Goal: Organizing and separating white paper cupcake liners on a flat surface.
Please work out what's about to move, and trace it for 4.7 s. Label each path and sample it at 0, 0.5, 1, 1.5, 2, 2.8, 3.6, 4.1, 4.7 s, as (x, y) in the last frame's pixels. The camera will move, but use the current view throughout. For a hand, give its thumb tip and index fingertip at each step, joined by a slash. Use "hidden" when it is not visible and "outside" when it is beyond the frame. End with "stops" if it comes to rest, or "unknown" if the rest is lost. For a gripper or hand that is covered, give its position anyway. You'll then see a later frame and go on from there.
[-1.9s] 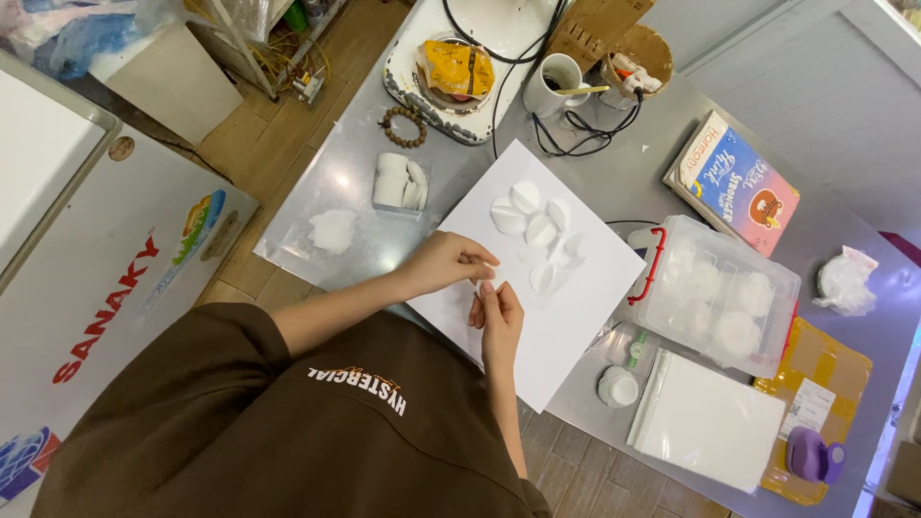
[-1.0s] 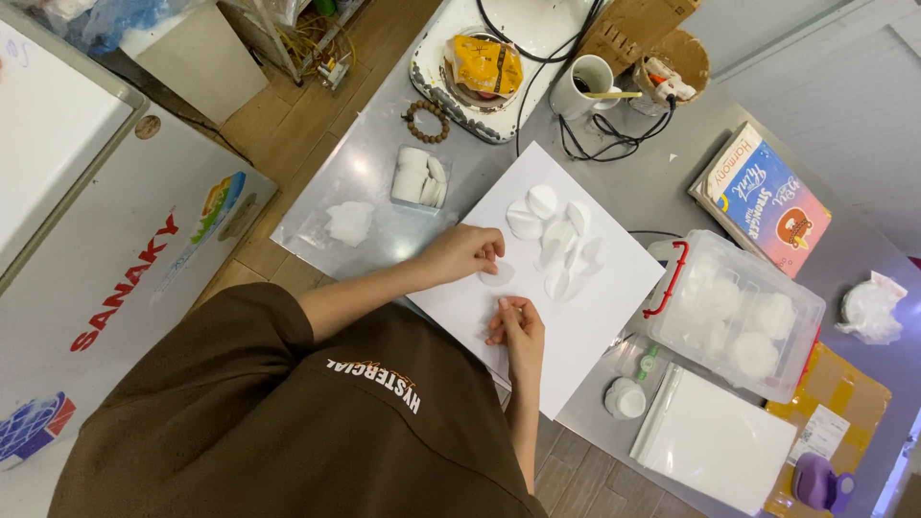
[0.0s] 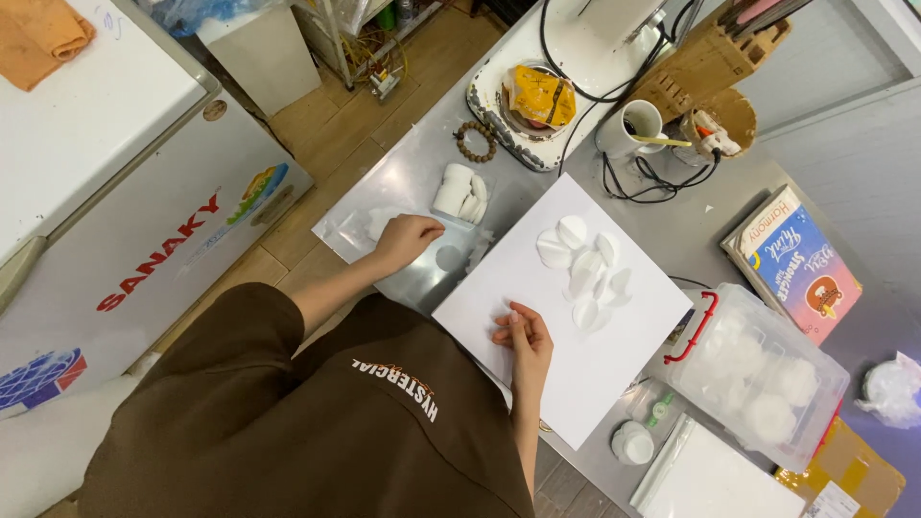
thin stack of round white paper liners: hidden hidden hidden hidden hidden (523, 245) (550, 324) (546, 306) (555, 315)
left hand: (440, 233)/(440, 230) (472, 208)/(471, 194) (472, 185)/(472, 183) (478, 200)/(483, 183) (481, 187)/(478, 188) (509, 236)/(512, 236) (544, 306)/(552, 304) (539, 288)/(547, 279) (549, 318)/(584, 311)
right hand: (516, 315)/(511, 306) (513, 317)/(510, 307) (513, 315)/(509, 305) (514, 314)/(509, 305) (512, 314)/(508, 304) (528, 314)/(516, 302) (557, 329)/(556, 310) (545, 326)/(555, 329) (563, 324)/(552, 317)

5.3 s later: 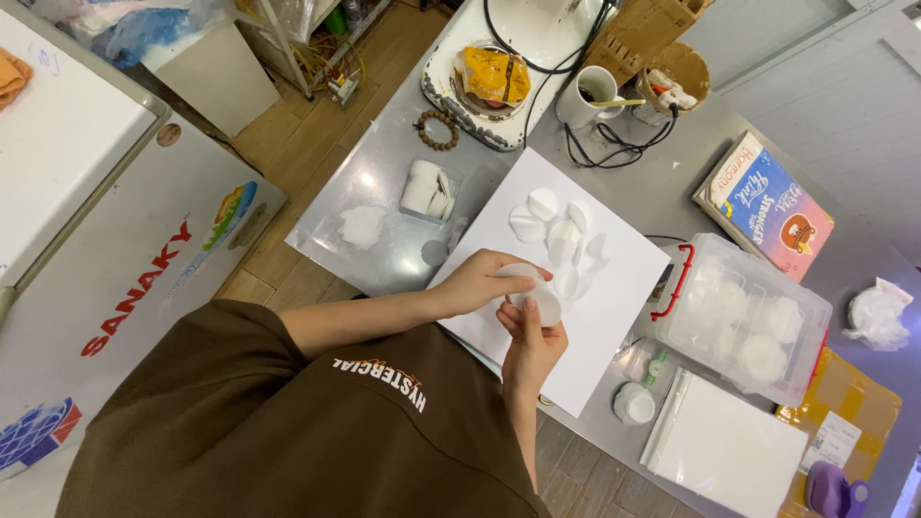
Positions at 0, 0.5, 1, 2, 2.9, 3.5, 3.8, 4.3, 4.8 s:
thin stack of round white paper liners: (537, 304) (537, 306) (544, 304) (492, 300) stops
left hand: (531, 283)/(549, 280) (531, 282)/(542, 281) (495, 258)/(496, 255) (449, 178)/(446, 172) (446, 181)/(453, 184) (439, 178)/(438, 177) (441, 179)/(438, 175) (441, 182)/(437, 179) (441, 184)/(441, 185)
right hand: (535, 303)/(528, 295) (534, 301)/(527, 294) (544, 303)/(543, 298) (490, 309)/(502, 287) stops

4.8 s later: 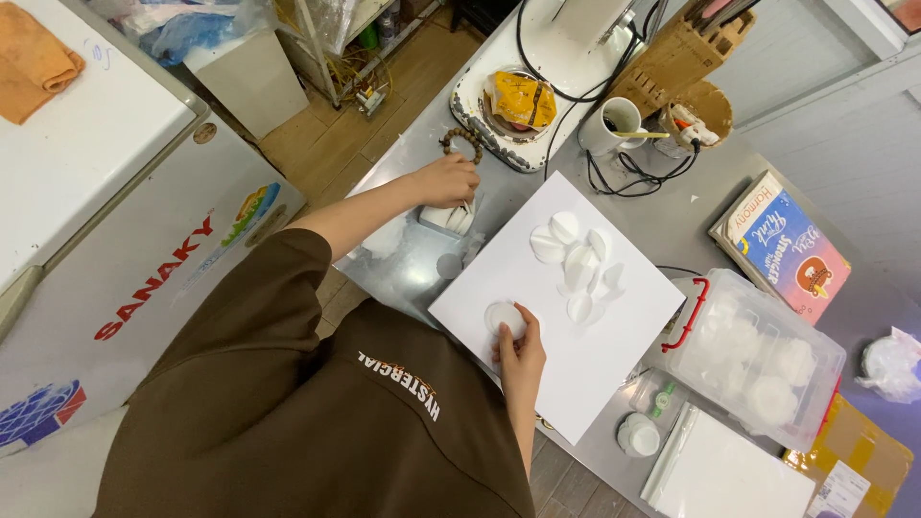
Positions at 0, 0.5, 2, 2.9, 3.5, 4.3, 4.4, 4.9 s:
stack of round white paper liners: hidden (517, 229) (548, 305) (537, 338) (537, 344) (577, 382) (578, 380) (565, 329)
left hand: (461, 202)/(461, 203) (511, 223)/(517, 212) (541, 295)/(543, 284) (547, 296)/(553, 291) (549, 311)/(540, 298) (546, 324)/(550, 313) (548, 325)/(553, 311) (565, 328)/(557, 313)
right hand: (502, 324)/(513, 306) (506, 322)/(531, 302) (559, 328)/(568, 313) (560, 326)/(551, 325) (555, 335)/(551, 333) (600, 374)/(597, 372) (599, 371)/(596, 368) (610, 350)/(587, 320)

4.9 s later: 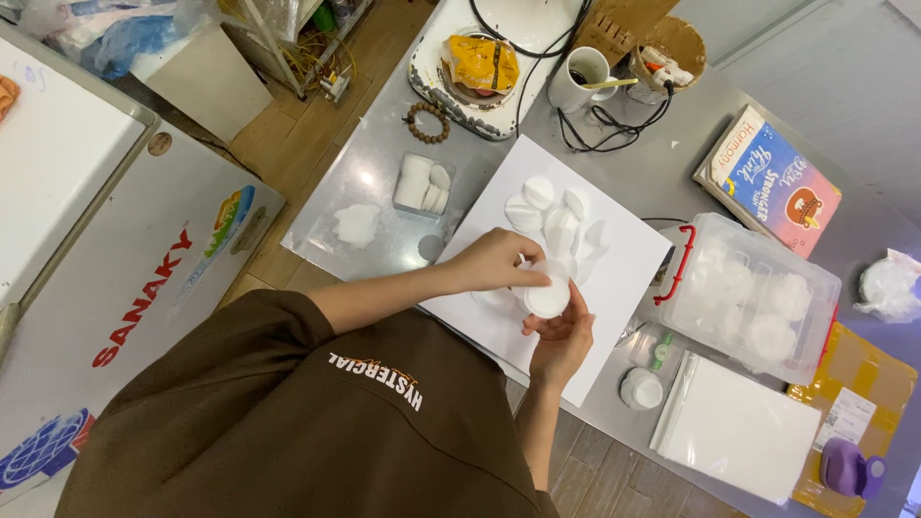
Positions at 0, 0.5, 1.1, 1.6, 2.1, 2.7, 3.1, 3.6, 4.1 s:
stack of round white paper liners: (545, 292) (544, 292) (540, 287) (537, 282) (561, 305) (522, 285) (501, 298) (482, 299) (435, 165)
left hand: (544, 291)/(536, 277) (531, 263)/(531, 255) (530, 259)/(526, 248) (534, 262)/(555, 257) (479, 300)/(504, 263) (522, 286)/(532, 268) (511, 271)/(528, 249) (435, 170)/(437, 163) (422, 168)/(431, 142)
right hand: (591, 307)/(567, 280) (554, 302)/(565, 279) (559, 297)/(566, 280) (531, 285)/(555, 261) (563, 309)/(574, 300) (525, 291)/(530, 274) (512, 290)/(507, 278) (493, 296)/(490, 284) (443, 173)/(443, 162)

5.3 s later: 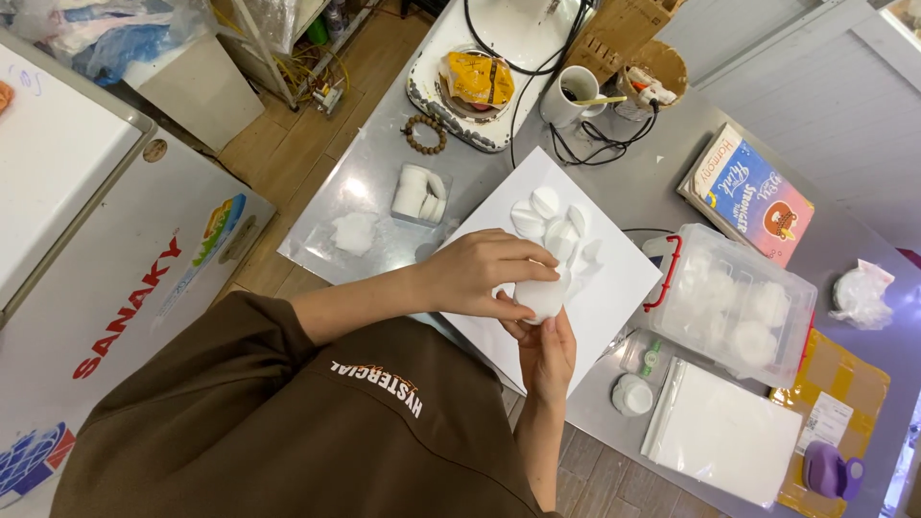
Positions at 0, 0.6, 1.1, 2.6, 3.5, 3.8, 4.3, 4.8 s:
stack of round white paper liners: (540, 295) (537, 293) (530, 290) (518, 279) hidden hidden hidden hidden
left hand: (530, 315)/(548, 279) (529, 259)/(543, 252) (527, 291)/(540, 256) (512, 277)/(526, 254) (442, 221)/(466, 217) (433, 182)/(441, 179) (433, 198)/(426, 190) (432, 206)/(435, 193)
right hand: (552, 318)/(540, 281) (549, 304)/(551, 270) (542, 300)/(526, 291) (536, 305)/(531, 285) (497, 298)/(513, 273) (499, 295)/(509, 276) (485, 294)/(489, 275) (477, 293)/(480, 276)

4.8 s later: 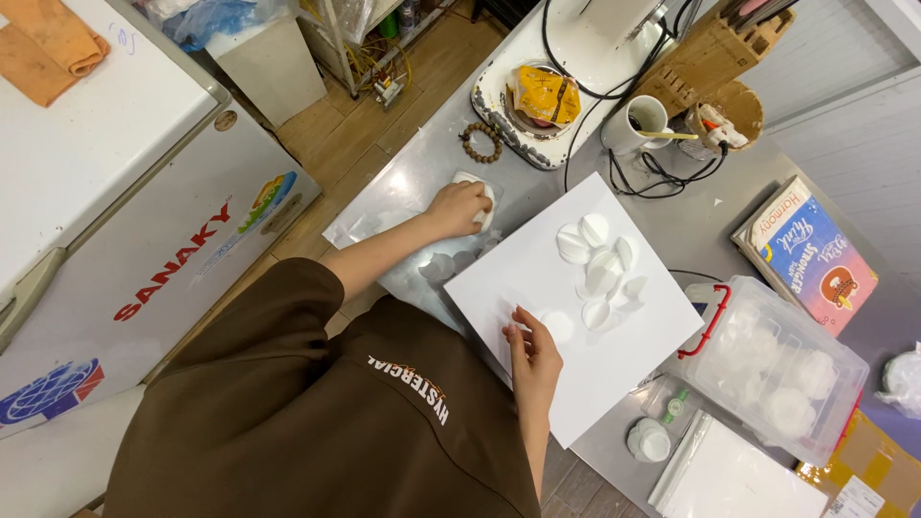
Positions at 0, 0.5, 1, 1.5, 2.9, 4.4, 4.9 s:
small clear plastic tub of white liners: (471, 204) (477, 213) (497, 204) (608, 398) (617, 449) (609, 448) (606, 444)
left hand: (478, 226)/(483, 213) (471, 229)/(486, 215) (481, 232)/(518, 154) (553, 436)/(629, 387) (533, 454)/(645, 397) (526, 453)/(639, 414) (525, 454)/(635, 411)
right hand: (513, 327)/(519, 310) (506, 330)/(510, 312) (535, 339)/(540, 322) (555, 437)/(649, 425) outside/(656, 471) outside/(615, 493) outside/(611, 490)

